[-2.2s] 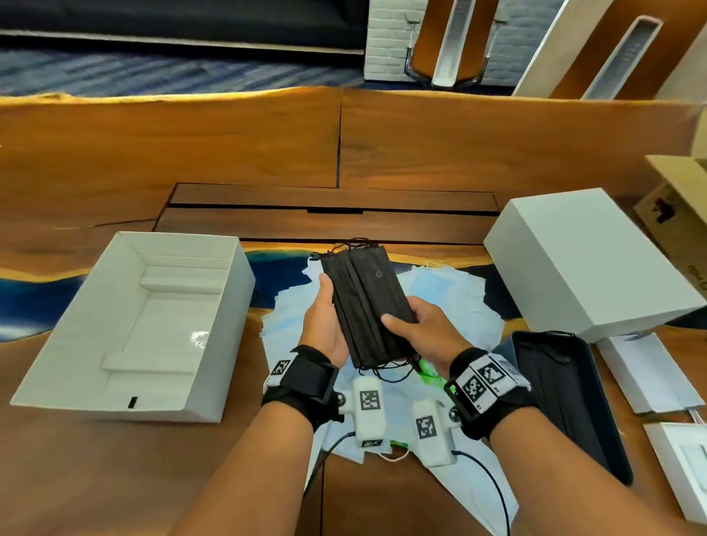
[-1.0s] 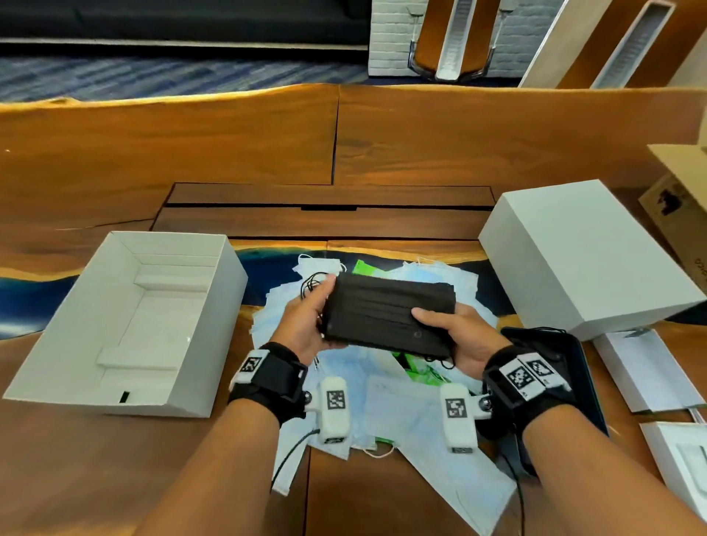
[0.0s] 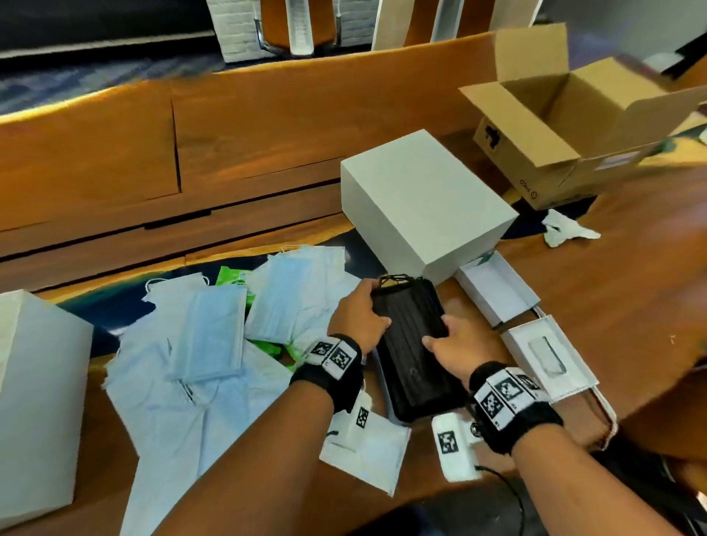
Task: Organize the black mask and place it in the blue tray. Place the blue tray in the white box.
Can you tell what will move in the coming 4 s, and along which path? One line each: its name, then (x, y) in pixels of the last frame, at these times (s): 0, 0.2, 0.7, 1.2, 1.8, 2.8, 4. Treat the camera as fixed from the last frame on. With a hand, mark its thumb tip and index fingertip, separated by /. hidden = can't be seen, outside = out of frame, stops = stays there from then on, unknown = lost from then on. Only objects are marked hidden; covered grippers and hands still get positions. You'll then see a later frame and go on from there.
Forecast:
stack of black masks: (411, 343) (409, 347) (404, 346) (407, 349) (228, 315) outside outside
blue tray: (413, 356) (413, 356) (413, 356) (408, 352) (224, 322) outside outside
left hand: (388, 319)/(380, 286) (388, 329)/(384, 295) (382, 321)/(365, 296) (366, 321)/(366, 336) (178, 299)/(173, 318) (4, 478)/(21, 466) (2, 488)/(22, 465)
right hand: (426, 336)/(422, 327) (416, 345)/(425, 330) (414, 345)/(420, 345) (444, 330)/(443, 314) (295, 313)/(302, 319) outside (13, 374)/(5, 369)

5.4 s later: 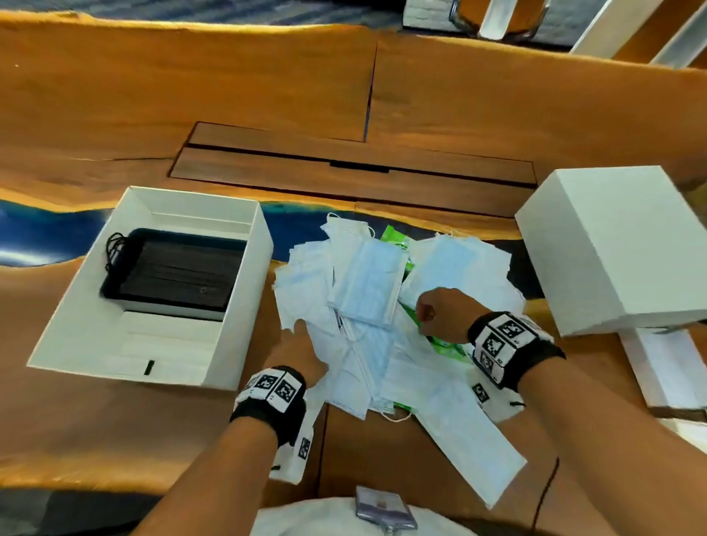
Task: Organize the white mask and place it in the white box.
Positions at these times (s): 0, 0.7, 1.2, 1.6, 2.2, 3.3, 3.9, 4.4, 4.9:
stack of white masks: (326, 315) (345, 361) (353, 349) (340, 359) (357, 353) (316, 333) (369, 371) (363, 343) (356, 322)
left hand: (328, 363)/(301, 321) (338, 332)/(336, 329) (339, 323)/(339, 314) (321, 333)/(328, 326) (316, 309)/(357, 311) (302, 317)/(302, 306) (313, 315)/(330, 318) (333, 329)/(353, 331) (348, 308)/(345, 300)
right hand: (420, 326)/(422, 320) (444, 415)/(458, 369) (467, 395)/(484, 397) (449, 379)/(456, 366) (362, 327)/(375, 330) (313, 322)/(318, 311) (370, 359)/(365, 348) (358, 321)/(364, 315) (365, 312)/(370, 307)

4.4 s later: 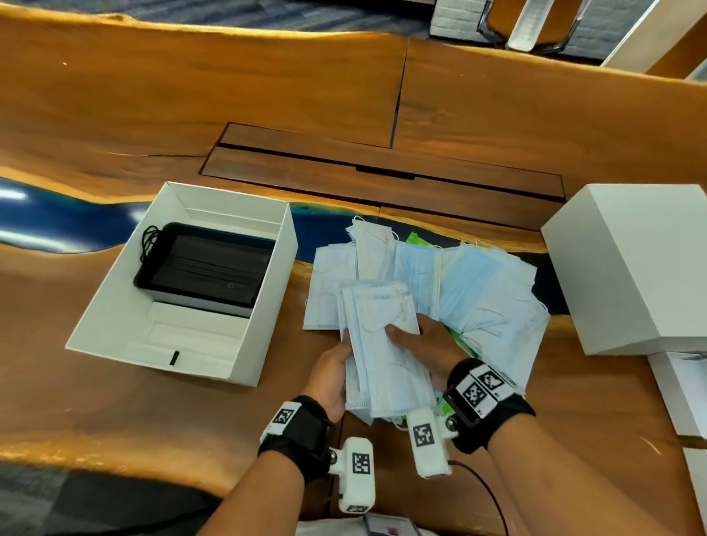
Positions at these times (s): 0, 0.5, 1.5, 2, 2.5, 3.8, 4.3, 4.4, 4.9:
stack of white masks: (383, 348) (377, 326) (416, 285) (417, 278) (391, 300) (396, 330) (356, 296) (355, 298) (406, 265)
left hand: (355, 332)/(374, 336) (372, 312)/(368, 303) (397, 274)/(381, 263) (388, 268)/(398, 267) (378, 270)/(376, 267) (371, 314)/(366, 298) (357, 281)/(356, 278) (359, 282)/(358, 278) (363, 234)/(348, 238)
right hand: (381, 325)/(386, 320) (389, 317)/(392, 312) (411, 271)/(440, 265) (420, 262)/(414, 261) (412, 279)/(406, 288) (425, 327)/(414, 308) (407, 302)/(402, 310) (423, 273)/(417, 284) (404, 262)/(404, 257)

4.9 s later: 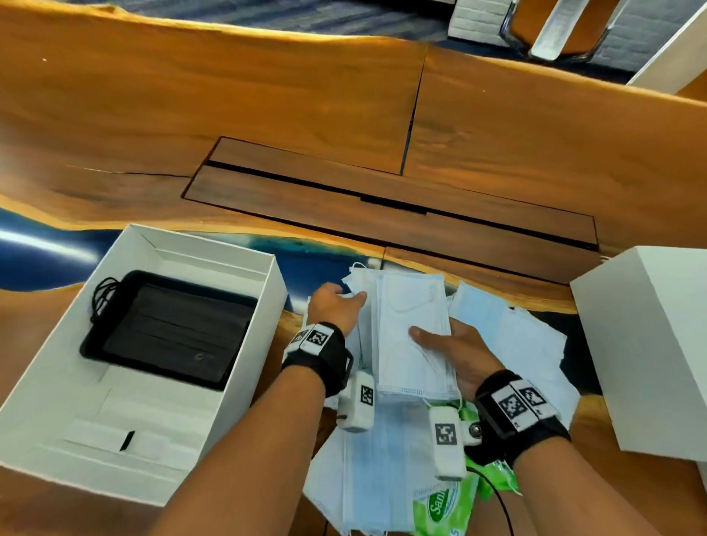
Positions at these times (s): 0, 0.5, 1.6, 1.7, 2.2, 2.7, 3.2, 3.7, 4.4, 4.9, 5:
stack of white masks: (412, 336) (418, 318) (388, 394) (408, 399) (386, 439) (342, 360) (339, 331) (353, 333) (346, 343) (392, 416) (382, 430)
left hand: (363, 288)/(345, 289) (374, 276)/(378, 274) (307, 325)/(356, 329) (307, 326)/(348, 333) (369, 381)/(378, 378) (317, 322)/(312, 328) (320, 333)/(317, 333) (329, 298)/(330, 313) (321, 321)/(321, 308) (241, 321)/(307, 315) (262, 324)/(336, 325)
right hand: (410, 333)/(411, 323) (422, 318)/(419, 305) (394, 398)/(395, 366) (434, 430)/(411, 367) (365, 440)/(373, 393) (333, 362)/(337, 350) (324, 332)/(360, 324) (344, 329)/(348, 304) (400, 397)/(387, 356) (447, 501)/(414, 414) (445, 532)/(404, 415)

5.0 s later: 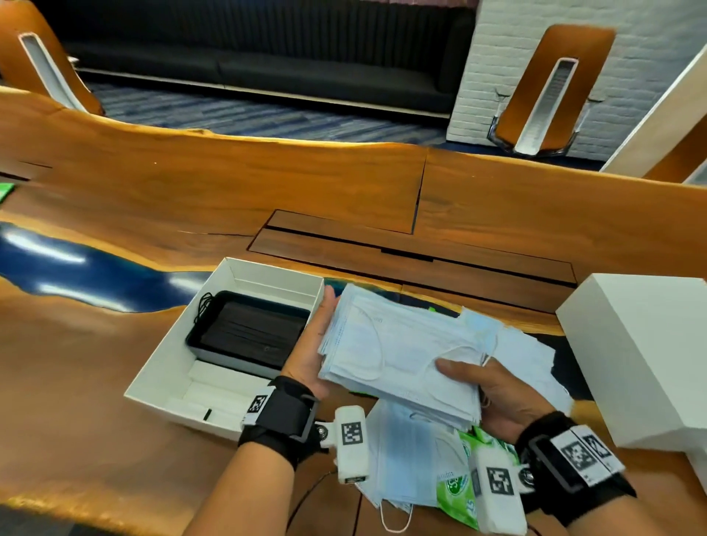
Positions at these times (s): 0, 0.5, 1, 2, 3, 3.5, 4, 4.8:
stack of white masks: (405, 356) (417, 361) (419, 366) (387, 330) (296, 339) (225, 377) (231, 394) (227, 395)
left hand: (331, 293)/(373, 305) (377, 316)/(382, 309) (375, 321)/(389, 299) (382, 322)/(391, 319) (276, 318)/(268, 317) (174, 376)/(155, 351) (192, 391)/(197, 386) (224, 405)/(222, 399)
right hand: (443, 376)/(419, 351) (444, 367)/(431, 353) (446, 376)/(432, 364) (413, 355)/(424, 332) (319, 354)/(322, 336) (239, 386)/(235, 370) (242, 403)/(249, 386) (243, 410)/(241, 418)

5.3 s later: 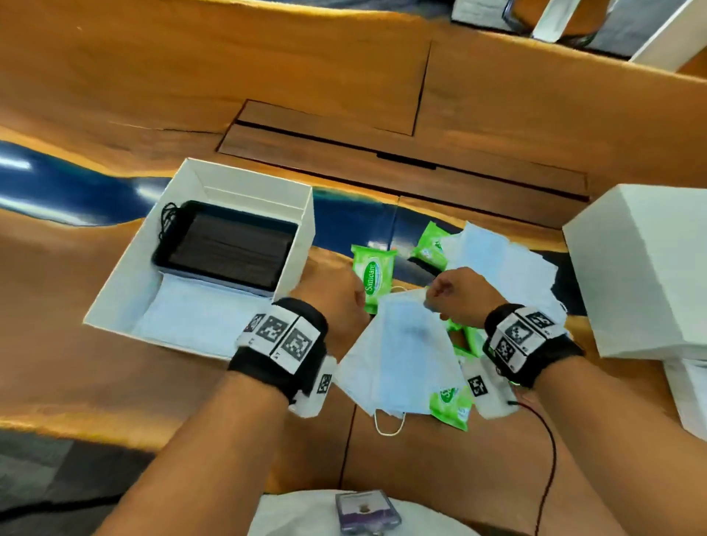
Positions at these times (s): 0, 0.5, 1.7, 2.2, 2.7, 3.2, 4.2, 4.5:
thin stack of white masks: (400, 354) (407, 352) (436, 330) (394, 350) (402, 343) (382, 288) (367, 281) (388, 299)
left hand: (367, 310)/(357, 311) (390, 335)/(370, 319) (390, 334)/(383, 335) (375, 293)/(385, 320) (401, 334)/(403, 325) (381, 294)/(383, 280) (362, 251)/(362, 255) (379, 265)/(383, 262)
right hand: (428, 302)/(431, 307) (432, 332)/(439, 324) (464, 324)/(460, 304) (416, 352)/(427, 349) (403, 330)/(408, 318) (439, 326)/(425, 315) (415, 308)/(418, 288) (390, 320)/(399, 292)

